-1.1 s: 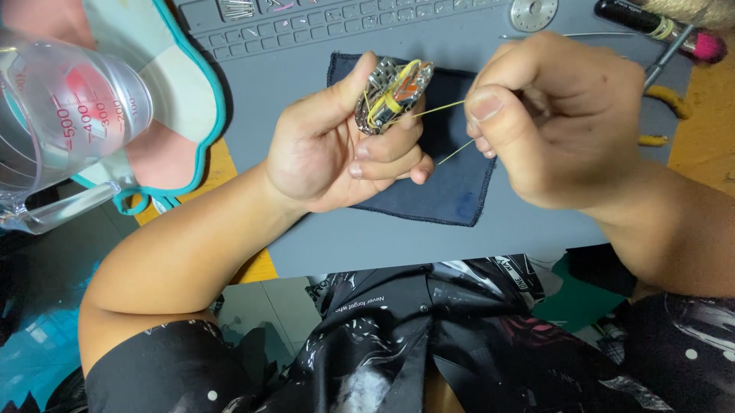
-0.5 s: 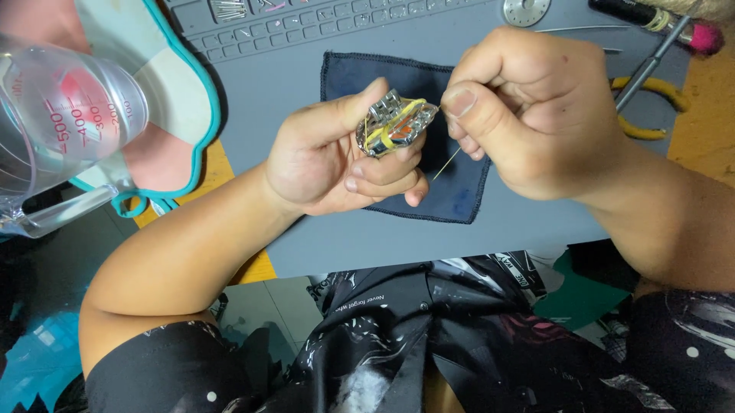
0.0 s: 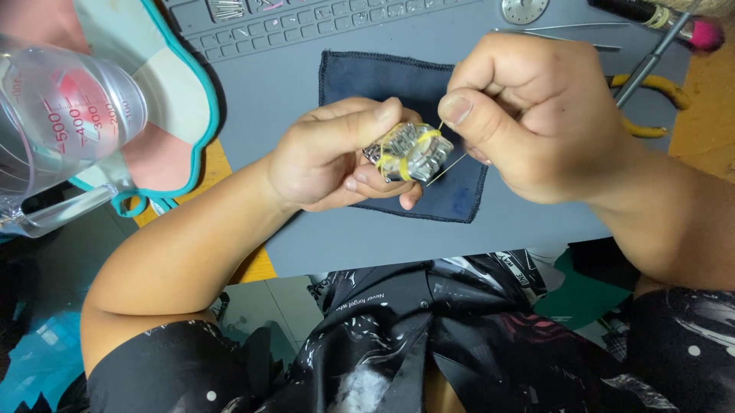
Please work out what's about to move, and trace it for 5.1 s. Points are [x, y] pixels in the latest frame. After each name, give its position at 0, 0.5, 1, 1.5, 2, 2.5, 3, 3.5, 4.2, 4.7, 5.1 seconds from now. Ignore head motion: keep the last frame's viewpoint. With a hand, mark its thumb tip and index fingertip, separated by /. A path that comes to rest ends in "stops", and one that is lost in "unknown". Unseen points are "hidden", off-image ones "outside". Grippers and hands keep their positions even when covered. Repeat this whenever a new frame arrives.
silver metal watch with yellow ties: [409, 153] [418, 154] [400, 110] [391, 85] [382, 89] [385, 102] [389, 108] [391, 112] [392, 106] [394, 107] [397, 112]
thin yellow wire: [443, 128] [449, 130] [423, 113] [403, 121] [409, 143] [429, 116] [442, 150] [442, 150] [443, 155] [438, 107] [443, 112]
left hand: [397, 109]/[400, 174] [431, 172]/[426, 152] [405, 134]/[400, 97] [363, 86]/[384, 98] [337, 72]/[366, 124] [356, 62]/[395, 141] [370, 67]/[396, 153] [375, 72]/[391, 158] [369, 71]/[392, 152] [363, 73]/[389, 165] [369, 74]/[382, 169]
right hand: [446, 98]/[459, 122] [463, 104]/[469, 135] [451, 146]/[439, 131] [418, 140]/[411, 127] [416, 117]/[431, 132] [441, 105]/[465, 87] [433, 105]/[468, 83] [433, 100]/[469, 79] [427, 100]/[456, 78] [426, 129]/[435, 58] [435, 124]/[443, 65]

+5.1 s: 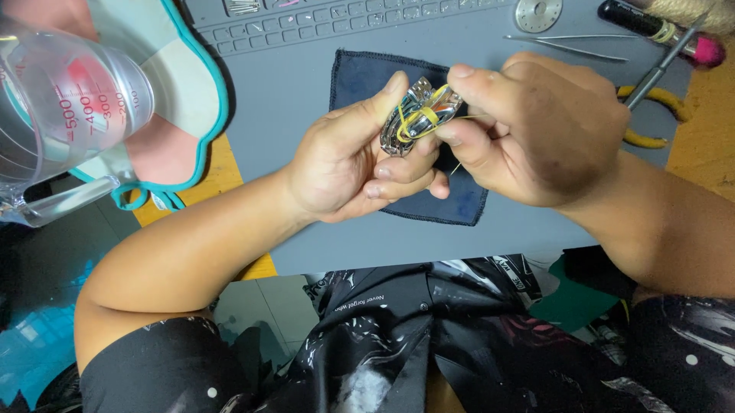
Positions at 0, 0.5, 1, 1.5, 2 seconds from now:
silver metal watch with yellow ties: [418, 116] [416, 118] [417, 133] [423, 134] [425, 106]
thin yellow wire: [462, 118] [460, 164] [459, 164] [460, 103] [444, 100]
left hand: [396, 78]/[403, 172] [392, 79]/[411, 166] [403, 91]/[389, 176] [435, 151]/[408, 141] [434, 138]/[413, 98]
right hand: [454, 130]/[463, 72] [459, 123]/[470, 77] [462, 109]/[477, 74] [483, 108]/[499, 65] [468, 119]/[477, 141]

